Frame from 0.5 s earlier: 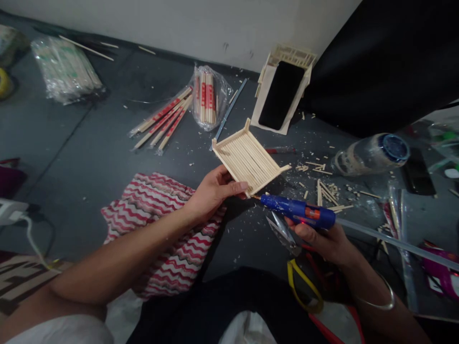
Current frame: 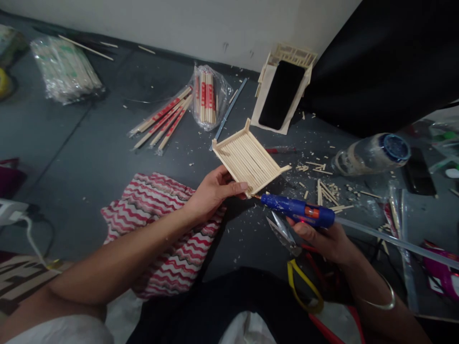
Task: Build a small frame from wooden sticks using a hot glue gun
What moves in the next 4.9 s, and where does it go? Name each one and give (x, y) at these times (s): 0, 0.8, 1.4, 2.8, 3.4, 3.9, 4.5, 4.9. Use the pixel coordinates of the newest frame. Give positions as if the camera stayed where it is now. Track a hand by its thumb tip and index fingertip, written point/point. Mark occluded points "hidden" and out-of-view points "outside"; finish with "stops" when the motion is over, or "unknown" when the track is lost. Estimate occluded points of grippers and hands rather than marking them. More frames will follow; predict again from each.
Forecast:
blue hot glue gun: (300, 210) (298, 207) (297, 207) (304, 202) (355, 200) (368, 197) (349, 194) (353, 193)
small wooden stick piece: hidden hidden hidden hidden (302, 217) (297, 208) (287, 220) (277, 233)
left hand: (252, 186)/(248, 172) (253, 185)/(249, 172) (253, 185)/(248, 172) (251, 181)/(249, 173) (243, 191)/(239, 191) (296, 217)/(285, 207) (287, 210)/(287, 208) (268, 231)/(273, 232)
right hand: (292, 228)/(286, 223) (289, 221)/(291, 231) (289, 222)/(292, 233) (300, 217)/(288, 219) (375, 220)/(322, 215) (387, 216)/(328, 211) (364, 212)/(316, 209) (373, 211)/(319, 208)

